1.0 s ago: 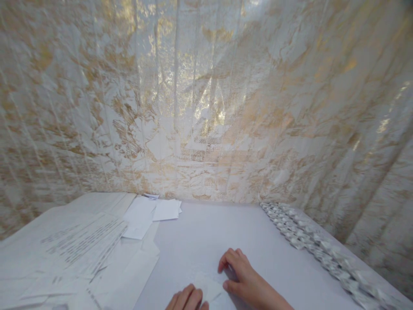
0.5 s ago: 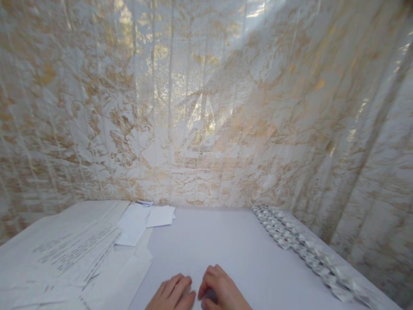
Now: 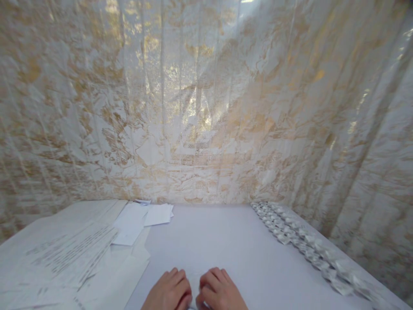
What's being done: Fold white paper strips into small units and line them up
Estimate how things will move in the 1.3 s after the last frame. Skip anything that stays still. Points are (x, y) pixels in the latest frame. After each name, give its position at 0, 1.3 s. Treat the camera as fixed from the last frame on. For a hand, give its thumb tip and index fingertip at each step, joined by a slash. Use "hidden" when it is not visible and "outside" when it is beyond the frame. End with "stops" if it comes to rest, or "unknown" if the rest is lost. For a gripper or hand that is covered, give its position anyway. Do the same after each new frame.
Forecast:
right hand: (196, 304)/(199, 302) (196, 299)/outside

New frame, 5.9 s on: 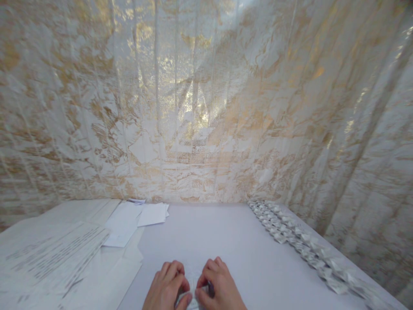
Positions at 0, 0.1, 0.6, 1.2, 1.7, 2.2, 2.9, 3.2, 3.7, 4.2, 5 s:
small white folded paper piece: (192, 298) (192, 298) (194, 290) (197, 289) (193, 294) (197, 287) (196, 285) (195, 283) (197, 284) (199, 282) (193, 283)
left hand: (183, 297)/(185, 298) (182, 296)/(185, 297) (186, 291)/(190, 283) (186, 292)/(191, 285) (187, 304)/(193, 294) (189, 287)/(188, 294) (187, 282)/(186, 287) (186, 283)/(189, 286) (185, 284)/(189, 285) (190, 290)/(194, 287) (188, 275)/(191, 283)
right hand: (202, 293)/(195, 292) (201, 292)/(196, 292) (204, 293)/(196, 279) (209, 290)/(201, 279) (207, 284)/(201, 286) (208, 282)/(204, 286) (206, 279)/(205, 282) (206, 281)/(199, 277) (212, 284)/(202, 296) (217, 281)/(204, 281) (199, 287)/(195, 286)

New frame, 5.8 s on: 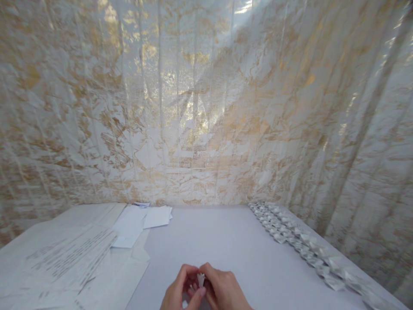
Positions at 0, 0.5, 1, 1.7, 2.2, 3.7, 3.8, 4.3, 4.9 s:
small white folded paper piece: (201, 280) (202, 280) (198, 282) (199, 280) (199, 277) (202, 288) (202, 288) (201, 281) (201, 275)
right hand: (207, 291)/(197, 282) (207, 279)/(193, 278) (200, 278)/(198, 282) (202, 274)/(203, 283) (202, 276)/(201, 281) (199, 277)/(200, 278) (197, 279)/(199, 279) (198, 282)/(199, 279) (211, 280)/(205, 282)

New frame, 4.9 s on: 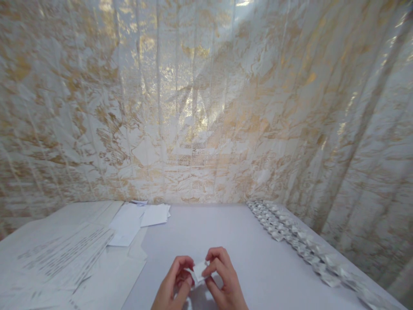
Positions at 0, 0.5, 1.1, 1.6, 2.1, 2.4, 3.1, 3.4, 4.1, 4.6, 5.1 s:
small white folded paper piece: (199, 273) (197, 272) (195, 273) (195, 280) (195, 278) (198, 282) (200, 283) (199, 281) (198, 284) (197, 284) (200, 280)
left hand: (194, 272)/(194, 267) (195, 275)/(196, 267) (196, 280)/(194, 263) (199, 276)/(194, 273) (193, 267)/(191, 268) (182, 291)/(195, 284) (193, 282)/(196, 283) (193, 282)/(195, 284) (191, 277)/(194, 284) (187, 282)/(193, 281) (188, 286)/(198, 267)
right hand: (209, 278)/(203, 280) (203, 270)/(197, 270) (198, 278)/(200, 271) (199, 277)/(197, 268) (202, 273)/(199, 277) (207, 282)/(196, 278) (210, 284)/(202, 285) (208, 279)/(203, 284) (204, 278)/(202, 282) (204, 276)/(202, 280) (215, 279)/(205, 271)

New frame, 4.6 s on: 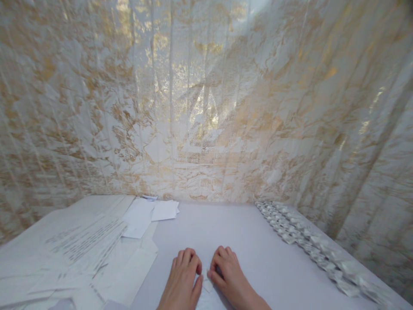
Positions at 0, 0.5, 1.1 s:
left hand: (196, 278)/(202, 277) (197, 281)/(207, 264) (198, 282)/(205, 277)
right hand: (212, 273)/(210, 276) (224, 277)/(214, 268) (211, 285)/(209, 276)

